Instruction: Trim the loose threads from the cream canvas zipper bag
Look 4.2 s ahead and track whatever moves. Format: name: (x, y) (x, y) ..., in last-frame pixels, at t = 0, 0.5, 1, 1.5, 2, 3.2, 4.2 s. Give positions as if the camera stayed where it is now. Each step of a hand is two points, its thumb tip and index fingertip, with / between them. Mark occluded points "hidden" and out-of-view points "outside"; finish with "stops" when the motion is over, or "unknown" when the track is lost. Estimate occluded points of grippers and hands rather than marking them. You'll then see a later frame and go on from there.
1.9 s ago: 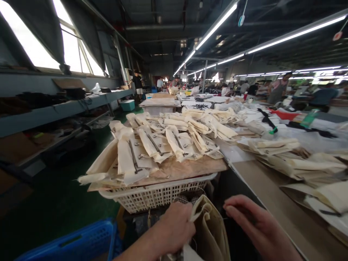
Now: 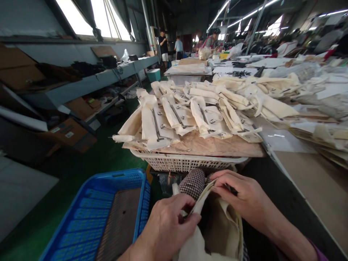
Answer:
cream canvas zipper bag: (213, 228) (215, 218) (214, 216) (216, 220) (212, 216) (215, 214) (216, 212)
small dark thread snips: (231, 190) (232, 188) (226, 185) (221, 184) (222, 186) (229, 191) (229, 186)
left hand: (195, 216)/(195, 216) (189, 206)/(190, 214) (188, 205)/(190, 213) (189, 206)/(194, 208) (197, 190)/(199, 196) (202, 188)/(199, 201) (209, 186)/(208, 193)
right hand: (217, 187)/(217, 194) (217, 185)/(217, 193) (215, 183)/(215, 188) (213, 182)/(211, 187) (212, 184)/(208, 185) (221, 186)/(218, 192) (219, 181)/(223, 183)

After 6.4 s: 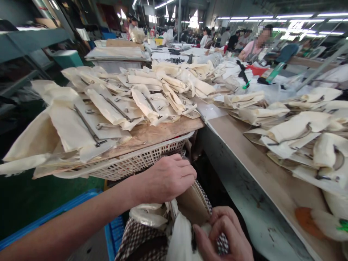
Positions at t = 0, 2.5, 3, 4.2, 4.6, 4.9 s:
cream canvas zipper bag: (186, 221) (179, 178) (181, 187) (177, 180) (175, 182) (172, 190)
left hand: (192, 182)/(188, 188) (181, 169)/(178, 171) (184, 164)/(183, 169) (177, 171)/(177, 148) (159, 167)/(167, 167) (157, 183)/(164, 178)

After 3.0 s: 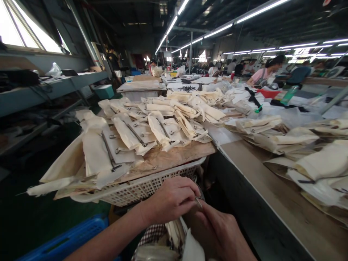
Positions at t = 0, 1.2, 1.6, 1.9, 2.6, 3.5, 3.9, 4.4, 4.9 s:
cream canvas zipper bag: (193, 233) (188, 221) (186, 224) (183, 236) (186, 238) (189, 250) (191, 250) (194, 235) (192, 231)
left hand: (196, 202)/(195, 208) (188, 209)/(189, 180) (170, 204)/(178, 204) (167, 225)/(175, 219) (176, 216)/(176, 219) (183, 229)/(185, 222) (182, 221)/(185, 223) (182, 210)/(185, 217) (180, 206)/(183, 213)
right hand: (201, 216)/(192, 213) (192, 212)/(185, 210) (198, 206)/(189, 195) (195, 218)/(187, 213) (197, 222)/(189, 215) (199, 224)/(192, 229) (200, 223)/(194, 229) (204, 216)/(189, 206) (199, 214)/(187, 205)

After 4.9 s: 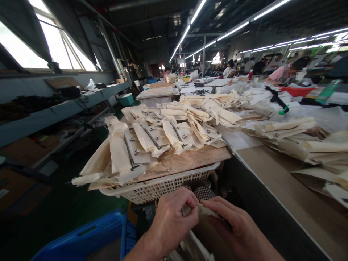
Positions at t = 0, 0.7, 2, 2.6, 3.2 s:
cream canvas zipper bag: (203, 235) (193, 240) (192, 241) (190, 237) (187, 223)
small dark thread snips: hidden (205, 210) (192, 208) (191, 201) (191, 195)
left hand: (192, 208)/(195, 215) (188, 223)/(185, 208) (178, 212)/(180, 217) (187, 228)/(180, 206) (177, 200)/(182, 198)
right hand: (211, 219)/(199, 208) (196, 212)/(195, 219) (195, 210)/(196, 226) (195, 207)/(193, 219) (194, 194)/(193, 204)

